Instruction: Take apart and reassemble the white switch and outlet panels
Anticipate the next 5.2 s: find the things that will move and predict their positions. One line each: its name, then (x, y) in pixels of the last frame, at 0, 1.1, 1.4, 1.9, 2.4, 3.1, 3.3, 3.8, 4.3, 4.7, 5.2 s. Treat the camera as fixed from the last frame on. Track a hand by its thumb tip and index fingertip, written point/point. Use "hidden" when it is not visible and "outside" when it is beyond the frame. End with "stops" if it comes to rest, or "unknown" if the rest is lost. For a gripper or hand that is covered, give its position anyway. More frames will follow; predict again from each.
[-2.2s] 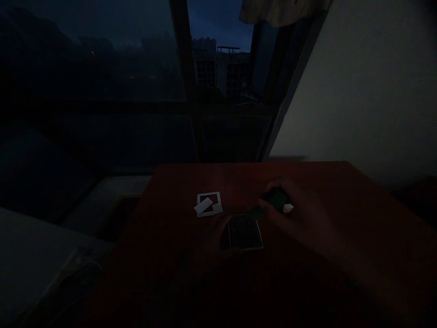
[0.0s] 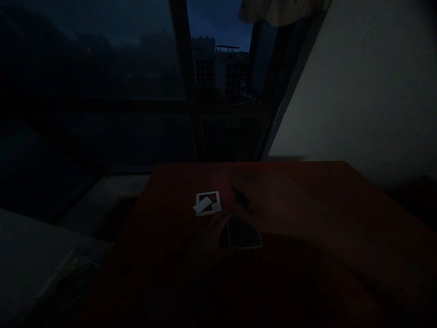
right hand: (235, 203)/(238, 196) (234, 203)/(237, 196) (232, 206)/(232, 196) (230, 208)/(232, 197) (239, 206)/(233, 197) (237, 205)/(233, 196) (237, 205)/(237, 201) (238, 200)/(239, 195) (239, 206)/(234, 198) (241, 210)/(234, 200) (231, 210)/(232, 203)

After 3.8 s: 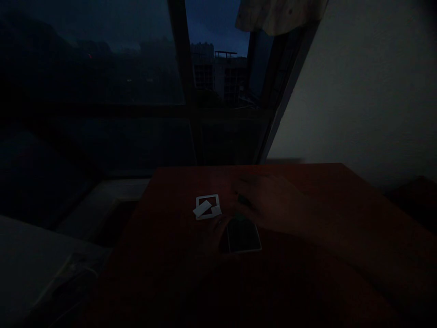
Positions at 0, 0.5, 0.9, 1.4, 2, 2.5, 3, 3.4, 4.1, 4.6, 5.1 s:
right hand: (238, 203)/(239, 198) (239, 210)/(234, 201) (240, 213)/(234, 203) (231, 214)/(231, 206) (242, 208)/(237, 199) (238, 214)/(233, 206) (234, 211)/(234, 203) (237, 212)/(232, 204) (234, 210)/(237, 199) (231, 222)/(236, 208) (242, 198)/(256, 196)

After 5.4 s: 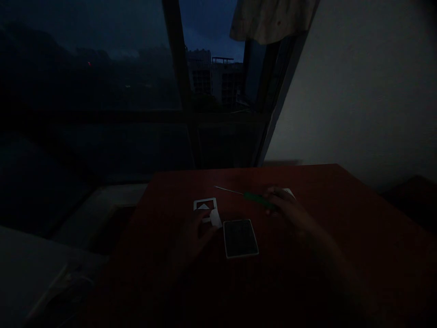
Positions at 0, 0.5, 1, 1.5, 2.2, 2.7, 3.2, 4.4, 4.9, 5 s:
green-handled screwdriver: (249, 196) (245, 194) (246, 192) (265, 203) (254, 217) (252, 219) (251, 218) (258, 215) stops
white switch rocker: (215, 218) (217, 218) (230, 222) (248, 234) (246, 234) stops
left hand: (214, 227)/(214, 212) (215, 228)/(217, 210) (226, 235)/(227, 212) (246, 251)/(250, 225) (241, 239)/(241, 221) (243, 239)/(244, 222) (241, 239)/(244, 223) (200, 209)/(196, 201) (198, 211)/(199, 211) (198, 210)/(199, 211)
right hand: (265, 193)/(265, 194) (255, 202)/(251, 200) (257, 201)/(253, 199) (263, 215)/(259, 210) (246, 229)/(247, 226) (246, 230)/(244, 223) (245, 226)/(243, 224) (252, 220)/(248, 222) stops

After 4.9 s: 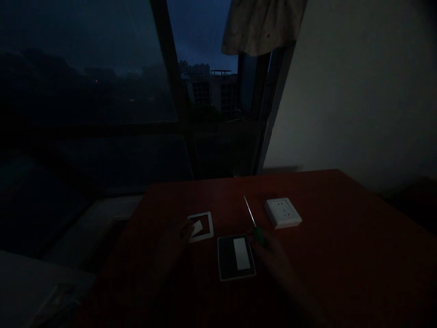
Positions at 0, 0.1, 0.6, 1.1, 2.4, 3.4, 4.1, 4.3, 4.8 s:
green-handled screwdriver: (256, 228) (257, 228) (258, 227) (258, 228) (250, 233) (249, 234) (246, 233) stops
white switch rocker: (195, 229) (195, 227) (224, 249) (227, 255) (229, 255) (231, 257) (233, 255) stops
left hand: (193, 225)/(195, 225) (193, 225)/(194, 226) (220, 247)/(221, 247) (224, 251)/(226, 240) (225, 249)/(227, 244) (227, 246)/(230, 244) (234, 253)/(236, 238) stops
right hand: (250, 236)/(247, 237) (250, 235)/(247, 237) (252, 236)/(248, 236) (252, 236)/(249, 238) (246, 241)/(244, 245) (245, 242)/(245, 245) (242, 243)/(244, 239) (239, 242)/(244, 240) (238, 241)/(245, 241)

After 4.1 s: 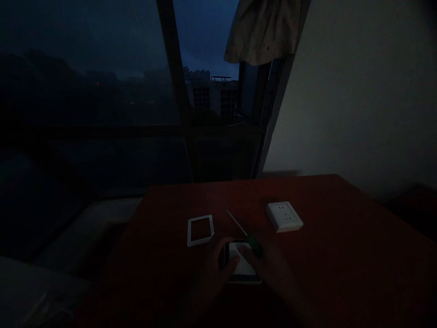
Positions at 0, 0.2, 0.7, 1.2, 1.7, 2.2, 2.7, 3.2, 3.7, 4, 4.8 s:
green-handled screwdriver: (247, 237) (244, 235) (246, 237) (244, 233) (251, 232) (251, 233) (252, 238) (252, 237) (267, 228) (263, 230) (262, 236)
white square switch frame: (201, 230) (201, 230) (201, 230) (201, 230) (201, 230) (201, 230) (201, 230) (204, 228) (248, 257) (244, 260) (243, 262)
left hand: (236, 257)/(237, 242) (237, 257)/(238, 242) (236, 254)/(238, 244) (235, 253)/(239, 240) (236, 257)/(238, 241) (238, 262)/(239, 242) (228, 250)/(227, 232) (202, 239)/(206, 240) (238, 278)/(246, 275) (236, 280)/(244, 273) (237, 280)/(235, 238)
right hand: (243, 247)/(245, 244) (240, 246)/(245, 244) (239, 245)/(246, 245) (239, 242)/(246, 244) (245, 240)/(247, 247) (245, 246)/(246, 244) (244, 258)/(248, 247) (244, 251)/(248, 248) (260, 235)/(260, 242) (255, 239)/(255, 241) (256, 244)/(257, 247)

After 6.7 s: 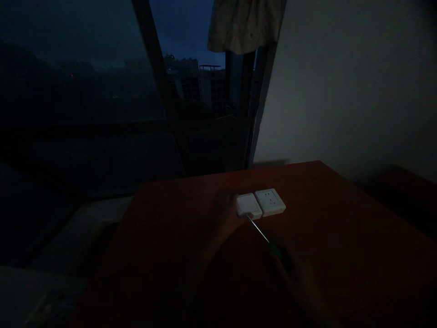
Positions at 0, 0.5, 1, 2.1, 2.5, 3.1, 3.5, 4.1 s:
green-handled screwdriver: (270, 243) (278, 234) (268, 218) stops
left hand: (250, 217)/(240, 196) (254, 214)/(245, 193) (256, 214)/(246, 193) (220, 220)/(229, 220) (224, 220)/(233, 220) (223, 218)/(232, 218) (223, 217)/(232, 217) (220, 217)/(227, 214)
right hand: (274, 253)/(272, 244) (286, 241)/(279, 233) (280, 224)/(269, 217) (217, 229)/(208, 231) (220, 229)/(212, 231) (220, 226)/(212, 227) stops

